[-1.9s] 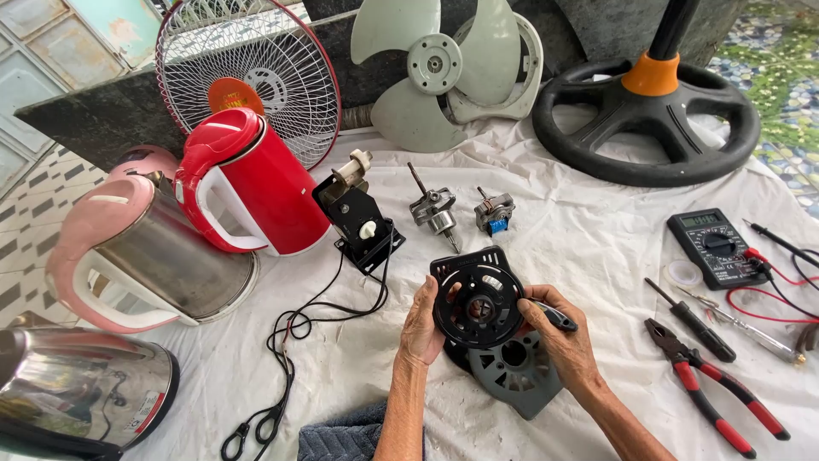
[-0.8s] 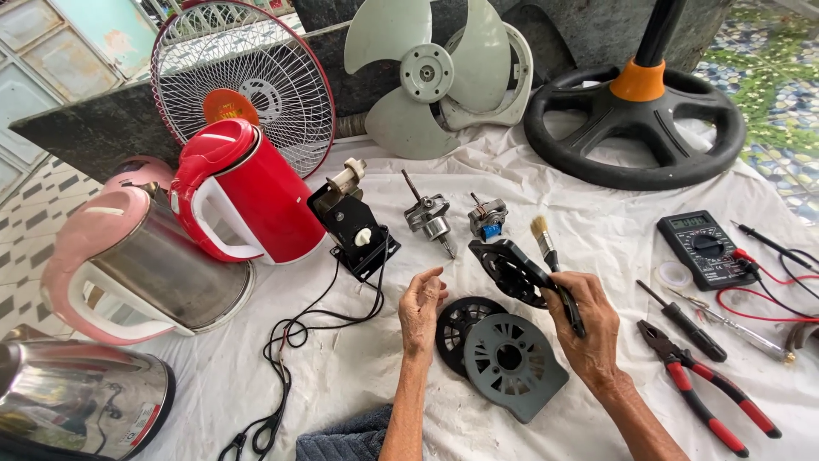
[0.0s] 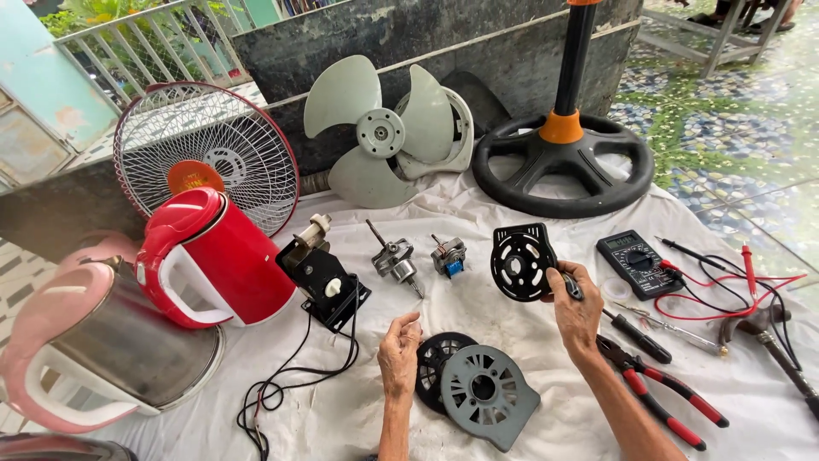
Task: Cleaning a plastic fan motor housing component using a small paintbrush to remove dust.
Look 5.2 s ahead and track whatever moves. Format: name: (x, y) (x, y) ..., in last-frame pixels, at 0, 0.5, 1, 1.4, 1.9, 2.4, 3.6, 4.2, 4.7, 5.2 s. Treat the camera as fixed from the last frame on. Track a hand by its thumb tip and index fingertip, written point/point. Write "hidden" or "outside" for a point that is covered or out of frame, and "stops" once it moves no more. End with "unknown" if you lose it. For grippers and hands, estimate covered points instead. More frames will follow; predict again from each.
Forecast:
small paintbrush with black handle: (567, 280) (566, 238) (552, 264) (561, 264) (508, 310) (488, 331) (507, 326) (491, 334) (502, 325) (493, 329)
black motor cover with raised hub: (522, 262) (524, 245) stops
gray slotted motor cover: (488, 392) (488, 392) (488, 392) (488, 392) (488, 392) (486, 390) (459, 348) (450, 345) (453, 326) (453, 328)
right hand: (551, 271)/(553, 267) (550, 253)/(561, 231) (561, 258)/(550, 265) (570, 252)/(559, 263) (511, 314)/(503, 315) (481, 359)/(481, 343) (518, 331)/(508, 328) (501, 338)/(490, 341) (510, 331)/(501, 332) (498, 342)/(487, 335)

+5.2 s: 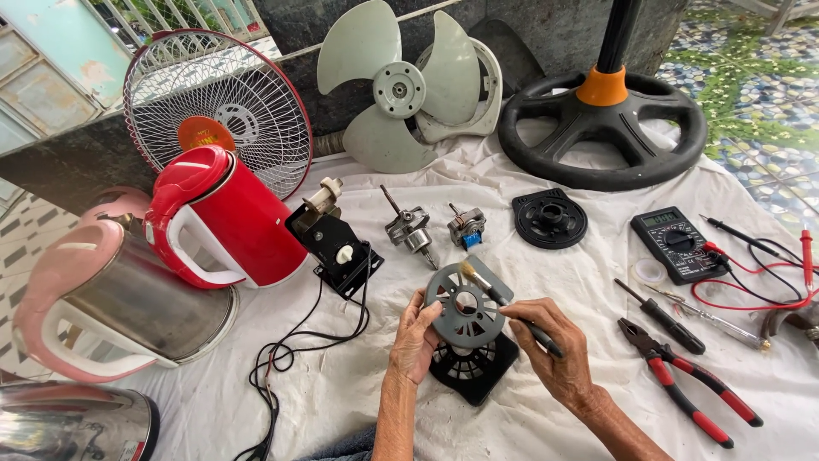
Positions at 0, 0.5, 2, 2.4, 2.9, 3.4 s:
small paintbrush with black handle: (509, 309) (500, 312) (494, 315) (500, 314) (507, 308) (501, 315)
gray slotted motor cover: (467, 303) (460, 299) (464, 306) (449, 294) stops
left hand: (440, 303)/(435, 293) (454, 319)/(442, 281) (458, 309)/(453, 280) (438, 301)/(430, 275) stops
right hand: (514, 322)/(503, 313) (509, 325)/(496, 320) (504, 329)/(490, 324) (509, 325)/(494, 323) (518, 316)/(505, 319) (513, 323)/(499, 326)

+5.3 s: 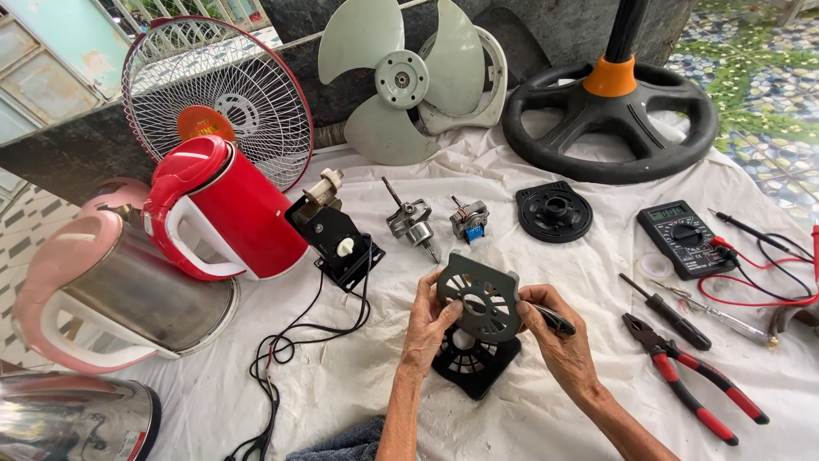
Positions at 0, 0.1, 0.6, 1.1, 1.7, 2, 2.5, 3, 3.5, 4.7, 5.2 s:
small paintbrush with black handle: (543, 314) (541, 315) (509, 305) (497, 310) (516, 319) (523, 328) (526, 300) (538, 286) (533, 289) (531, 288) (511, 302)
gray slotted motor cover: (477, 300) (477, 298) (445, 297) (439, 305) (436, 305) (437, 303) (461, 319) (464, 323) (463, 322) (461, 320) (466, 306)
left hand: (459, 300)/(449, 274) (463, 301)/(449, 270) (444, 293)/(430, 259) (448, 301)/(444, 262) (441, 298)/(436, 261) (445, 301)/(444, 264) (467, 320)/(470, 279) (471, 319)/(475, 290) (472, 318)/(475, 286) (461, 319)/(474, 299) (461, 300)/(452, 269)
right hand: (521, 305)/(516, 302) (517, 308)/(514, 306) (523, 310)/(510, 306) (508, 325)/(497, 317) (527, 314)/(513, 325) (544, 303)/(527, 327) (561, 288)/(538, 296) (570, 284)/(546, 286) (559, 295)/(539, 288) (560, 294)/(536, 287) (506, 322)/(498, 313)

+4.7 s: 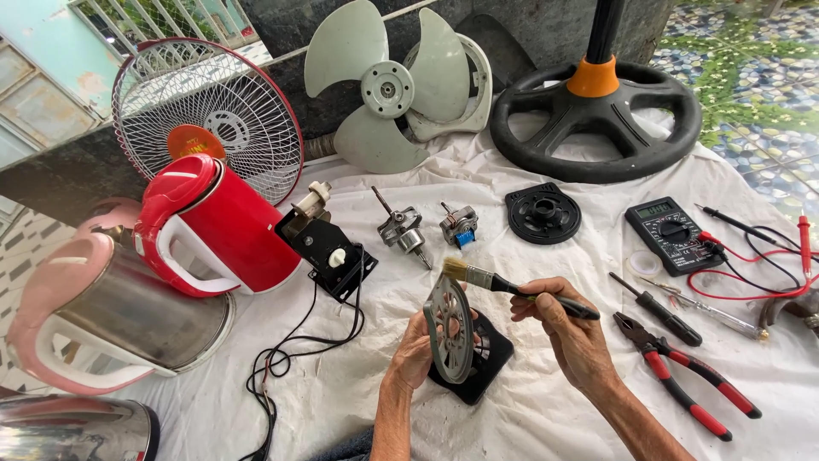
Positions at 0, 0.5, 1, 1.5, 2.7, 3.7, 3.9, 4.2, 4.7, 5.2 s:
small paintbrush with black handle: (518, 291) (499, 306) (512, 332) (586, 276) (559, 178) (550, 146) (528, 157) (502, 190) (491, 281) (489, 292)
gray slotted motor cover: (449, 327) (453, 312) (455, 300) (524, 243) (522, 189) (508, 173) (514, 178) stops
left hand: (451, 325)/(464, 304) (451, 306)/(442, 275) (447, 299)/(426, 276) (428, 294)/(422, 278) (421, 295)/(420, 283) (420, 295)/(420, 284) (419, 294)/(418, 284) (425, 299)/(423, 288) (428, 304)/(424, 299) (432, 305)/(426, 316)
right hand: (546, 296)/(524, 289) (495, 326)/(487, 317) (493, 331)/(483, 325) (571, 257)/(563, 252) (549, 172)/(543, 173) (554, 185)/(536, 142) (512, 170)/(515, 146) (499, 211)/(494, 193) (482, 303)/(475, 287) (478, 310)/(471, 298)

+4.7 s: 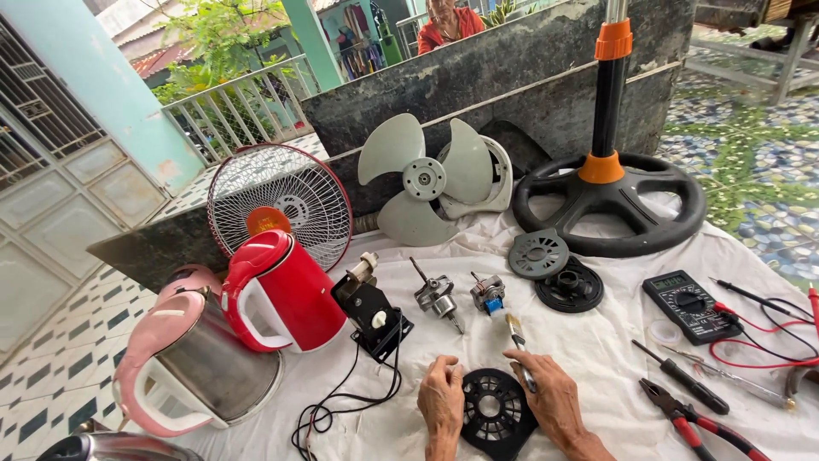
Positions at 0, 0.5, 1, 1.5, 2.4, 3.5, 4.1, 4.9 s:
small paintbrush with black handle: (521, 348) (519, 359) (516, 356) (508, 353) (518, 342) (509, 369) (521, 363) (518, 371)
black slotted motor cover: (493, 410) (493, 410) (493, 410) (499, 416) (479, 376) (478, 372) stops
left hand: (462, 370)/(458, 365) (466, 370)/(460, 381) (456, 367)/(457, 375) (460, 363)/(463, 366) (458, 363)/(455, 347) (461, 361)/(461, 343) (455, 363)/(451, 345) (451, 364)/(450, 347)
right hand: (513, 370)/(505, 354) (510, 377)/(502, 364) (500, 390)/(501, 366) (503, 400)/(503, 372) (517, 373)/(515, 345) (512, 379)/(502, 367) (524, 375)/(514, 367) (523, 379)/(511, 376)

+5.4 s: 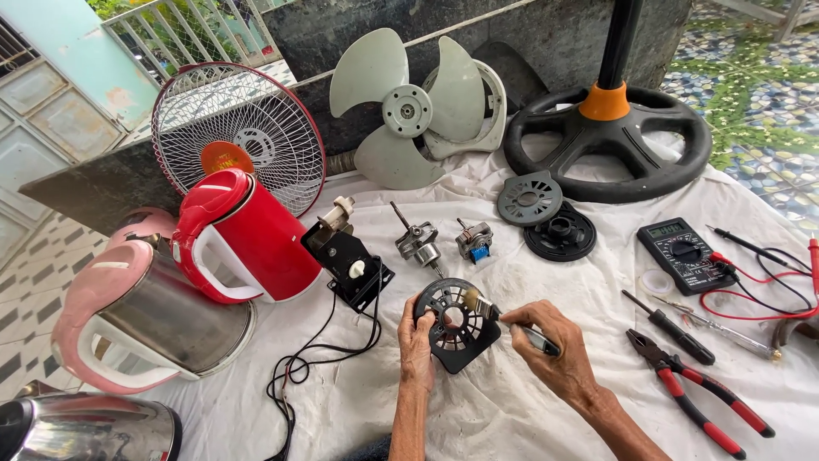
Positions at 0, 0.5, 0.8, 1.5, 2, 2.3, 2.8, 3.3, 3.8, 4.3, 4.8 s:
small paintbrush with black handle: (509, 323) (508, 328) (513, 326) (507, 337) (509, 336) (512, 331) (507, 341) (499, 346) (481, 361) (494, 346) (504, 338)
left hand: (431, 315)/(430, 295) (428, 315)/(428, 296) (429, 315)/(428, 295) (425, 313)/(424, 294) (426, 313)/(425, 294) (427, 311)/(425, 294) (423, 311)/(420, 293) (429, 310)/(425, 291) (409, 303)/(422, 291) (403, 313)/(433, 288) (410, 315)/(441, 286)
right hand: (515, 330)/(502, 328) (518, 335)/(503, 330) (512, 322)/(512, 326) (499, 333)/(492, 326) (503, 331)/(496, 324) (503, 327)/(496, 323) (493, 340)/(485, 334) (488, 343)/(481, 336) (476, 359)/(469, 351) (483, 350)/(477, 345) (487, 346)/(484, 344)

